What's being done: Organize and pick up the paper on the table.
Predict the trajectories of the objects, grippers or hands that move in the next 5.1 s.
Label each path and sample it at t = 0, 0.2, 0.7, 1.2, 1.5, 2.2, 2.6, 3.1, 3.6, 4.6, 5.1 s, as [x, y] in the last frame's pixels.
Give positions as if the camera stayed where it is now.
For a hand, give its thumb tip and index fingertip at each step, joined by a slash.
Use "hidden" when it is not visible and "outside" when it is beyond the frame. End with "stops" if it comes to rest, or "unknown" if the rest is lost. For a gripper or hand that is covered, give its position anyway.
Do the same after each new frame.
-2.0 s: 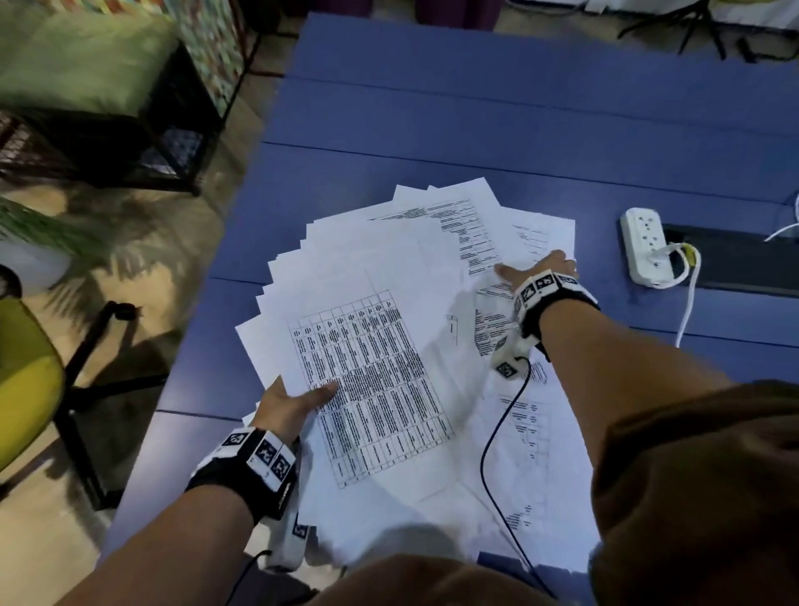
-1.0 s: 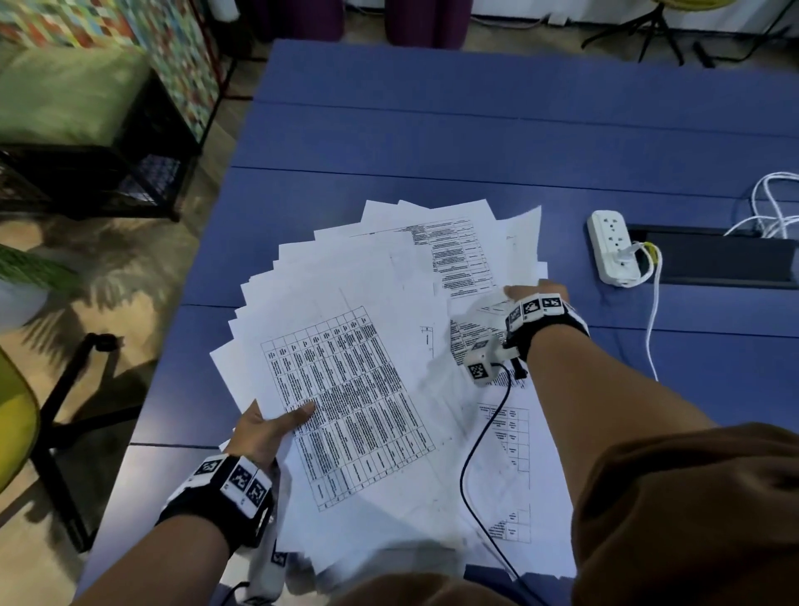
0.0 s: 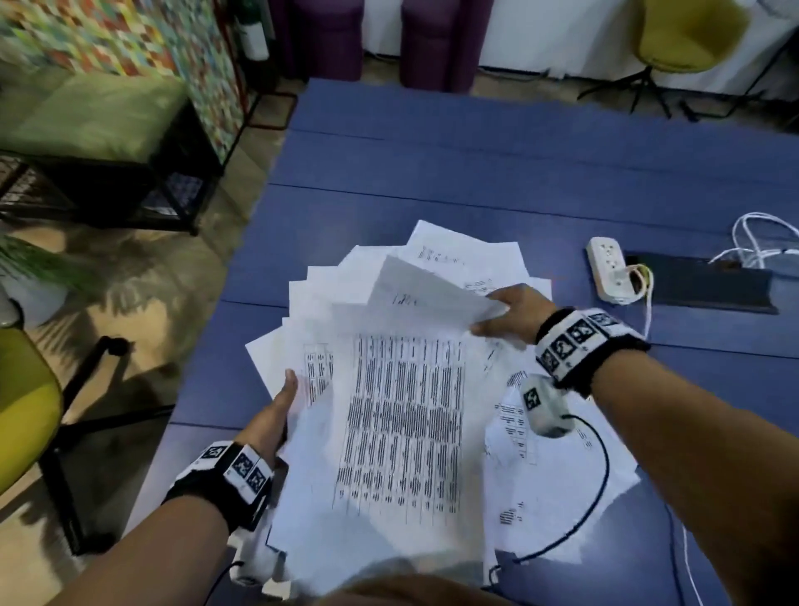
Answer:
fanned stack of printed papers: [350, 419] [354, 420] [363, 416] [364, 415] [365, 414] [354, 420] [350, 416] [327, 418] [325, 421] [349, 416] [362, 425]
printed sheets with table: [402, 419] [375, 458] [371, 442] [371, 432] [370, 431] hidden hidden hidden hidden hidden hidden
printed sheet with table: hidden [485, 314] [483, 323] [492, 309] [518, 261] [398, 430] [354, 430] [328, 431] [326, 433] [356, 426] [371, 433]
pair of printed sheets: hidden hidden hidden hidden hidden hidden [482, 374] [468, 370] [467, 375] [538, 305] [484, 234]
left hand: [301, 363]/[323, 393] [328, 392]/[321, 388] [323, 406]/[312, 384] [327, 399]/[312, 385] [325, 399]/[309, 387] [279, 355]/[295, 365] [314, 406]/[297, 390] [285, 413]/[262, 401] [288, 411]/[257, 419] [317, 404]/[311, 402] [303, 373]/[297, 393]
right hand: [473, 330]/[478, 317] [414, 360]/[420, 349] [511, 326]/[558, 325] [521, 326]/[537, 319] [582, 245]/[592, 239] [425, 335]/[429, 332] [482, 409]/[495, 372] [460, 429]/[494, 380] [462, 428]/[487, 392] [635, 264]/[642, 268] [567, 279]/[578, 262]

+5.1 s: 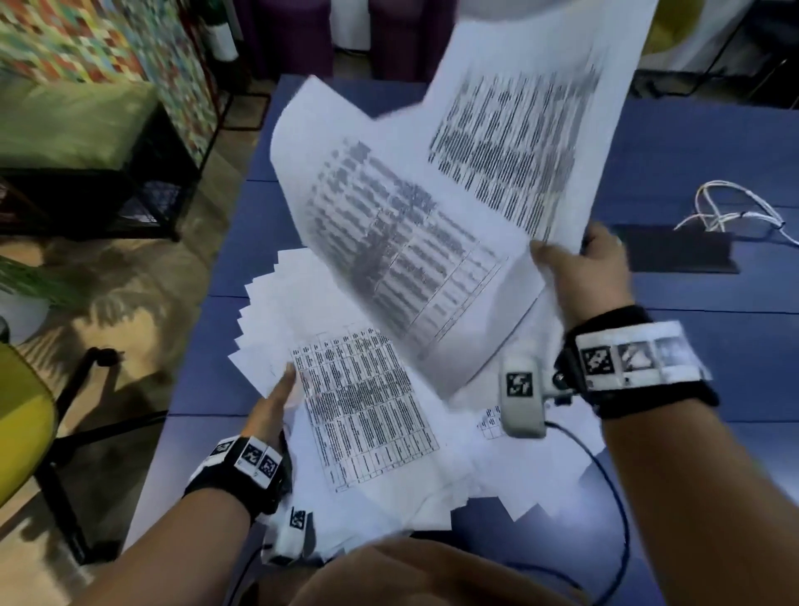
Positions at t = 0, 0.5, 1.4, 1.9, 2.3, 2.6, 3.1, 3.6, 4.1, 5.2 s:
fanned stack of printed papers: [356, 402] [353, 399] [351, 392] [361, 387] [362, 385] [361, 386] [362, 389] [359, 387] [362, 399] [350, 402]
pair of printed sheets: [456, 206] [390, 367] [376, 371] [370, 385] [366, 389] [364, 392] [365, 394] [365, 394] [368, 411] hidden
small bunch of printed sheets: hidden hidden [480, 313] [480, 313] [478, 319] [479, 317] [482, 304] [478, 286] [520, 178] [440, 358]
left hand: [295, 355]/[291, 378] [220, 426]/[253, 366] [313, 392]/[289, 408] [327, 348]/[306, 357] [336, 367]/[304, 363] [332, 371]/[293, 379] [329, 372]/[294, 378] [328, 371]/[293, 376] [333, 381]/[308, 373] [303, 358]/[315, 362]
right hand: [534, 242]/[543, 226] [465, 387]/[480, 375] [515, 358]/[507, 353] [451, 349]/[443, 328] [496, 350]/[540, 336] [498, 355]/[548, 347] [508, 323]/[525, 313] [516, 267]/[538, 280] [594, 115]/[599, 134] [508, 332]/[523, 350]

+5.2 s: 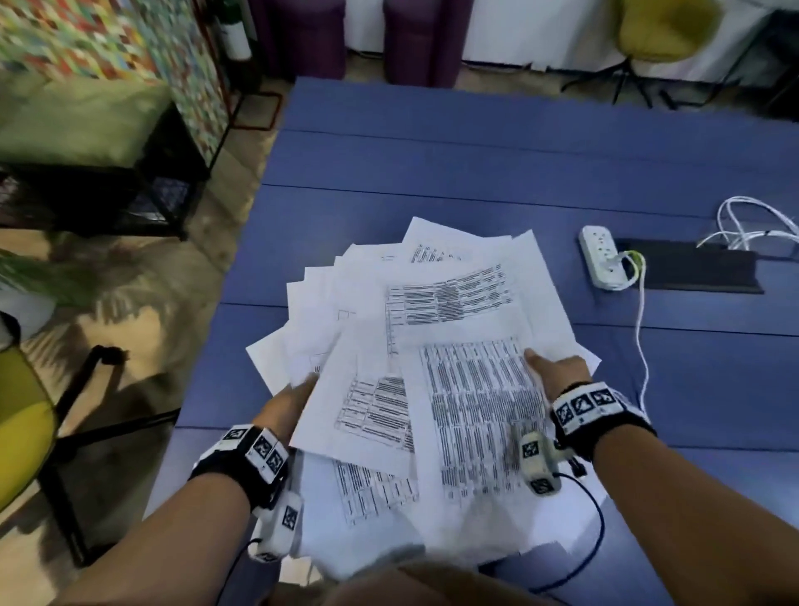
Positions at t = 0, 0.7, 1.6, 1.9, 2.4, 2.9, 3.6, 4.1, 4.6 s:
fanned stack of printed papers: [362, 419] [367, 419] [375, 427] [375, 419] [379, 417] [394, 423] [366, 409] [363, 413] [370, 416]
small bunch of printed sheets: [456, 375] [443, 382] [418, 397] [412, 395] [384, 420] [404, 430] [376, 416] [376, 417] hidden
printed sheet with table: hidden hidden hidden hidden [536, 386] [523, 388] [519, 391] [541, 312] [422, 383]
left hand: [316, 372]/[327, 375] [320, 373]/[304, 380] [348, 384]/[328, 376] [330, 376]/[321, 370] [349, 394]/[334, 377] [343, 424]/[335, 386] [314, 410]/[294, 379] [317, 414]/[299, 387] [315, 376]/[315, 395]
right hand: [527, 352]/[542, 369] [519, 364]/[530, 377] [433, 325]/[438, 307] [506, 318]/[499, 305] [465, 358]/[481, 349] [490, 374]/[516, 354] [530, 399]/[570, 380] [578, 304]/[579, 309] [466, 362]/[487, 354]

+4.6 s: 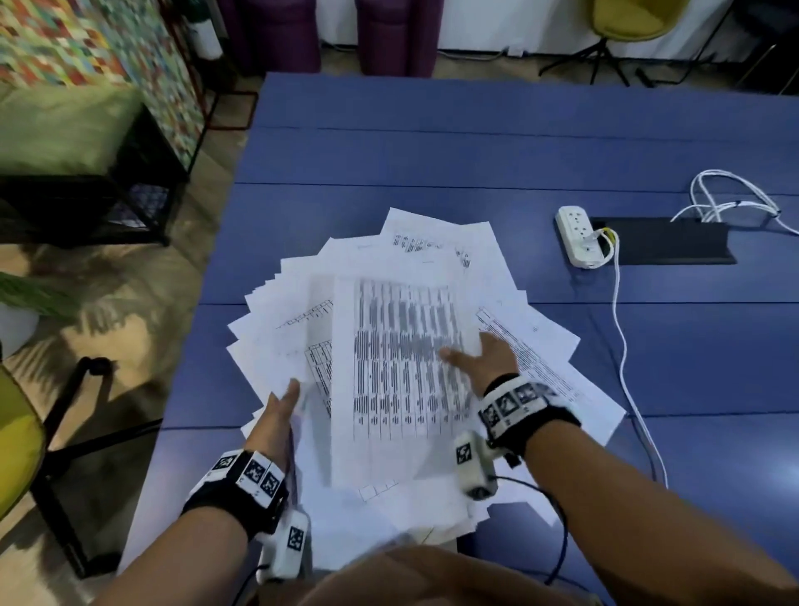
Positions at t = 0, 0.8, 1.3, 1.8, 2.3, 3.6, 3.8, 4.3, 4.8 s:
fanned stack of printed papers: [356, 406] [309, 404] [326, 397] [346, 398] [346, 400] [350, 404] [353, 407] [331, 402] [328, 396]
printed sheet with table: [402, 369] [310, 406] [334, 402] [353, 397] [354, 397] hidden hidden hidden hidden
printed sheet with table: hidden [436, 377] [461, 318] [483, 320] [492, 324] [398, 360] [378, 398] [339, 408] [336, 405]
printed sheet with table: hidden [515, 428] [515, 428] [515, 428] [515, 428] [515, 428] [515, 428] [491, 372] [431, 246]
left hand: [297, 370]/[301, 389] [268, 416]/[248, 384] [292, 406]/[275, 375] [318, 396]/[280, 373] [313, 389]/[272, 381] [310, 388]/[274, 383] [262, 366]/[277, 371] [296, 402]/[272, 369] [291, 392]/[259, 376]
right hand: [444, 346]/[466, 336] [419, 374]/[453, 358] [495, 255]/[504, 250] [500, 288]/[534, 279] [531, 331]/[560, 319] [446, 323]/[454, 323] [415, 363]/[434, 355] [429, 336]/[480, 322] [475, 220]/[483, 217]

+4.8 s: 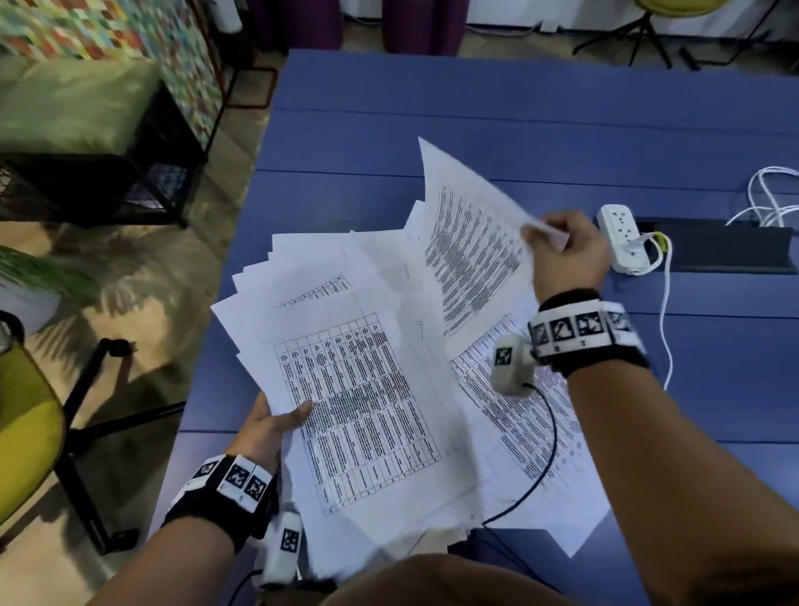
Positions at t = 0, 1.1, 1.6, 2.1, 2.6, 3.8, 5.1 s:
fanned stack of printed papers: [350, 402] [373, 412] [316, 410] [330, 408] [368, 402] [388, 409] [384, 407]
printed sheet with table: [474, 256] [392, 454] [335, 440] [348, 437] [387, 431] [405, 436] [401, 440]
loose bunch of printed sheets: hidden [530, 337] [500, 360] [505, 336] [544, 294] [567, 308] [487, 328]
left hand: [313, 399]/[279, 378] [331, 427]/[315, 386] [272, 427]/[249, 397] [285, 424]/[264, 393] [322, 407]/[295, 369] [341, 408]/[322, 371] [335, 403]/[325, 378]
right hand: [522, 226]/[532, 224] [457, 338]/[463, 323] [517, 342]/[553, 323] [542, 291]/[556, 302] [609, 242]/[614, 255] [649, 223]/[650, 250] [563, 392]/[572, 390]

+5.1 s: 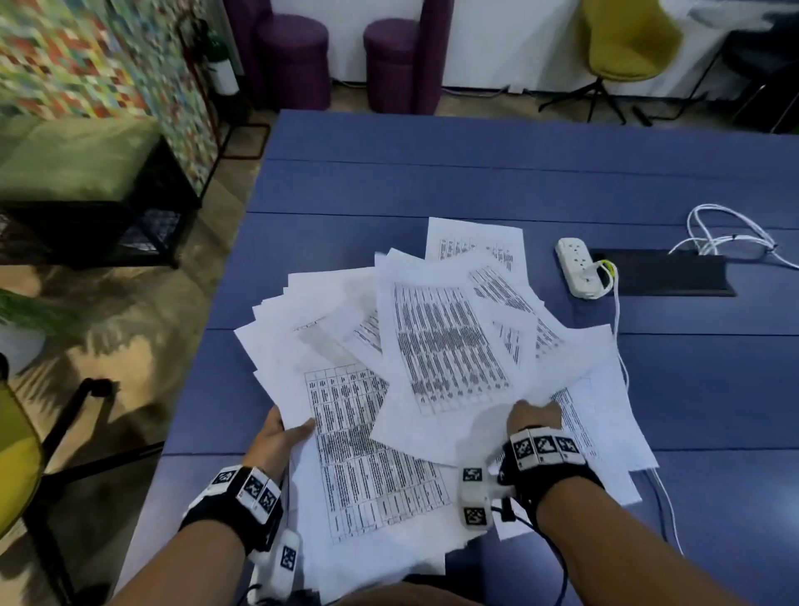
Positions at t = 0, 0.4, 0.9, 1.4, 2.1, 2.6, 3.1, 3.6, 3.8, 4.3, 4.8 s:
loose bunch of printed sheets: [456, 347] [417, 372] [388, 393] [364, 404] [355, 396] [389, 364] [352, 390] [365, 385] [360, 397] [363, 394] [356, 396]
printed sheet with table: hidden hidden hidden [526, 395] [526, 395] [526, 395] [526, 395] [526, 395] [526, 395] [524, 402] [541, 282]
left hand: [315, 424]/[306, 400] [313, 399]/[302, 392] [314, 402]/[298, 430] [316, 411]/[287, 434] [324, 412]/[281, 418] [302, 386]/[300, 403] [277, 396]/[284, 418] [310, 388]/[300, 424] [326, 392]/[299, 396] [336, 413]/[300, 398] [322, 420]/[302, 414]
right hand: [526, 405]/[536, 404] [454, 451]/[464, 440] [538, 381]/[549, 387] [462, 409]/[468, 417] [421, 374]/[431, 382] [443, 374]/[459, 356] [415, 375]/[423, 357] [416, 375]/[433, 367] [412, 405]/[428, 392] [529, 399]/[595, 385] [567, 265]/[570, 255]

